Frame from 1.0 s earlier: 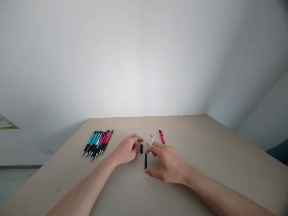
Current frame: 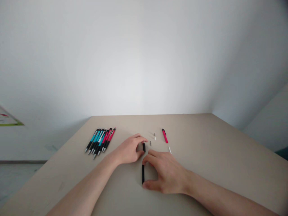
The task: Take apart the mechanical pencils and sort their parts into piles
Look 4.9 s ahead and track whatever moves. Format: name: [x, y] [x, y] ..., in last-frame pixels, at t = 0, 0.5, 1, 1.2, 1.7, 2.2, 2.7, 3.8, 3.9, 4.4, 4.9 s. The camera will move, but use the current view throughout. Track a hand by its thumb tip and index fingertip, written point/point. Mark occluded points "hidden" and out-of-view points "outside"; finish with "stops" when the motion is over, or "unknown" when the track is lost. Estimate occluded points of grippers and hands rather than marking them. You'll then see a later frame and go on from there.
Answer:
pink mechanical pencil: [111, 139] [111, 139] [111, 139] [111, 139] [111, 139] [121, 135] [132, 131] [153, 133] stops
small silver cone tip: hidden hidden hidden hidden hidden hidden [139, 125] [137, 135] [137, 136] hidden hidden
short black rubber grip: [107, 145] [107, 145] [107, 145] [107, 145] [107, 145] [122, 136] [137, 127] [144, 134] stops
left hand: [141, 152]/[149, 144] [139, 154]/[150, 146] [139, 155]/[150, 147] [139, 155]/[150, 147] [142, 151]/[148, 142] [114, 134]/[113, 133] [130, 133]/[133, 132] [143, 137]/[141, 140] [142, 137]/[140, 139] [142, 136]/[138, 144] [141, 135]/[130, 145]
right hand: [147, 188]/[145, 166] [146, 189]/[145, 166] [146, 189]/[145, 166] [146, 190]/[145, 166] [145, 182]/[146, 160] [167, 131]/[166, 139] [164, 132]/[162, 135] [167, 128]/[170, 139] stops

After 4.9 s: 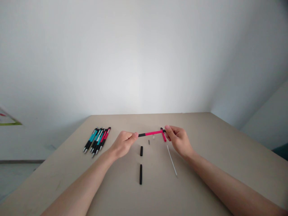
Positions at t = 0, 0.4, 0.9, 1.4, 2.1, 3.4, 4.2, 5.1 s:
pink mechanical pencil: [150, 133] [150, 133] [149, 134] [151, 134] [152, 134] [155, 134] [158, 130] [147, 142]
small silver cone tip: hidden hidden hidden hidden hidden [138, 135] [137, 138] [148, 138]
short black rubber grip: [142, 135] [141, 134] [140, 133] [142, 135] [144, 134] [146, 134] [149, 130] [149, 127]
left hand: [138, 133]/[128, 144] [136, 130]/[127, 144] [137, 130]/[131, 142] [138, 130]/[135, 147] [139, 132]/[139, 143] [140, 134]/[139, 140] [140, 138]/[143, 137] [150, 141]/[150, 141]
right hand: [166, 126]/[169, 139] [165, 128]/[167, 139] [163, 128]/[165, 140] [161, 130]/[162, 135] [158, 133]/[157, 136] [161, 134]/[158, 135] [164, 132]/[161, 133] [151, 143]/[152, 143]

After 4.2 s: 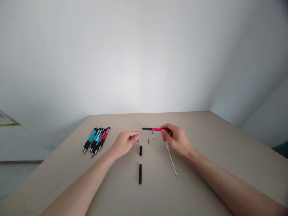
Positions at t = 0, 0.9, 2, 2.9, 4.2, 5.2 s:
pink mechanical pencil: [157, 129] [146, 142] [139, 135] [138, 134] [143, 136] [141, 134]
small silver cone tip: [136, 137] [147, 137] [155, 130] [153, 131] hidden [154, 132]
short black rubber grip: [148, 128] [147, 126] [137, 122] [136, 121] [148, 134] [147, 132]
left hand: [139, 137]/[142, 136] [149, 140]/[149, 140] [141, 132]/[141, 134] [141, 131]/[140, 133] [141, 137]/[148, 136] [139, 136]/[144, 134]
right hand: [163, 131]/[160, 132] [150, 142]/[151, 142] [158, 129]/[156, 129] [156, 131]/[154, 131] [155, 134]/[151, 132] [156, 133]/[154, 132]

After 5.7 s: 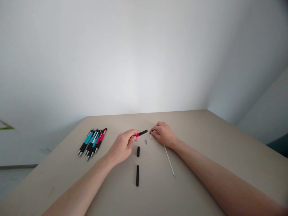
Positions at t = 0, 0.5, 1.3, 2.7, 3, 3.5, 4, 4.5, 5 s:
pink mechanical pencil: [137, 135] [137, 136] [137, 136] [137, 137] [137, 137] [138, 137] [137, 141] stops
short black rubber grip: [143, 133] [143, 133] [143, 134] [143, 135] [143, 135] [143, 135] [144, 140] [142, 140] [147, 136]
left hand: [135, 137]/[140, 135] [135, 137]/[141, 136] [135, 138]/[141, 136] [135, 138]/[141, 137] [135, 138]/[141, 137] [136, 138]/[141, 137] [141, 143]/[141, 143] [138, 141]/[134, 151] [139, 140]/[139, 148]
right hand: [152, 133]/[151, 132] [157, 132]/[151, 130] [158, 130]/[152, 128] [157, 133]/[151, 132] [156, 132]/[151, 132] [156, 129]/[153, 129] [144, 139]/[152, 144] [142, 141]/[147, 144] [144, 139]/[145, 140]

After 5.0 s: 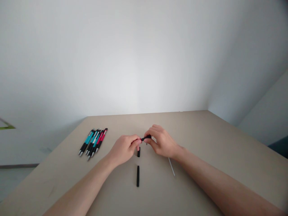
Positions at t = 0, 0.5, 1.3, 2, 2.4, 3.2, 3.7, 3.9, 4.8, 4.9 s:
pink mechanical pencil: [139, 141] [138, 141] [138, 142] [137, 141] [134, 140] [134, 141] stops
short black rubber grip: [148, 137] [143, 140] [143, 140] [145, 138] [152, 133] [145, 141] [142, 140] stops
long black plastic tube: [143, 139] [142, 140] [142, 141] [143, 139] [149, 134] [142, 142] [140, 140] stops
left hand: [139, 141]/[139, 149] [139, 141]/[142, 147] [138, 140]/[139, 149] [140, 141]/[138, 148] [137, 138]/[134, 146] [139, 143]/[131, 148] [138, 141]/[129, 147] [138, 141]/[129, 148] [140, 141]/[131, 149] [140, 140]/[132, 149]
right hand: [145, 140]/[146, 140] [145, 139]/[146, 141] [146, 139]/[146, 141] [144, 140]/[143, 141] [153, 132]/[151, 134] [143, 143]/[146, 147] [143, 143]/[141, 142] [144, 142]/[141, 140] [144, 140]/[142, 144] [144, 140]/[140, 141]

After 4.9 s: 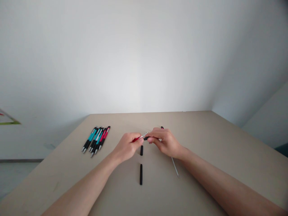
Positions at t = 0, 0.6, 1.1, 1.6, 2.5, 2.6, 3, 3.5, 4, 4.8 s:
pink mechanical pencil: [136, 140] [132, 132] [132, 132] [132, 132] [132, 131] [132, 131] [132, 131] [132, 131] [134, 135] [134, 133]
short black rubber grip: [148, 138] [153, 148] [152, 155] [145, 148] [145, 151] stops
long black plastic tube: [144, 139] [141, 130] [140, 130] [139, 130] [140, 130] [140, 129] [140, 129] [140, 129] [144, 134] [146, 136]
left hand: [144, 139]/[136, 147] [138, 131]/[133, 142] [137, 131]/[132, 142] [136, 131]/[131, 142] [137, 131]/[132, 142] [137, 131]/[132, 142] [137, 130]/[132, 141] [137, 130]/[132, 141] [140, 134]/[135, 144] [141, 133]/[138, 142]
right hand: [149, 139]/[144, 139] [152, 150]/[150, 149] [155, 162]/[151, 155] [145, 154]/[145, 146] [149, 156]/[140, 140] [148, 155]/[140, 139] [148, 156]/[140, 140] [148, 156]/[140, 140] [148, 141]/[145, 133] [151, 139]/[151, 140]

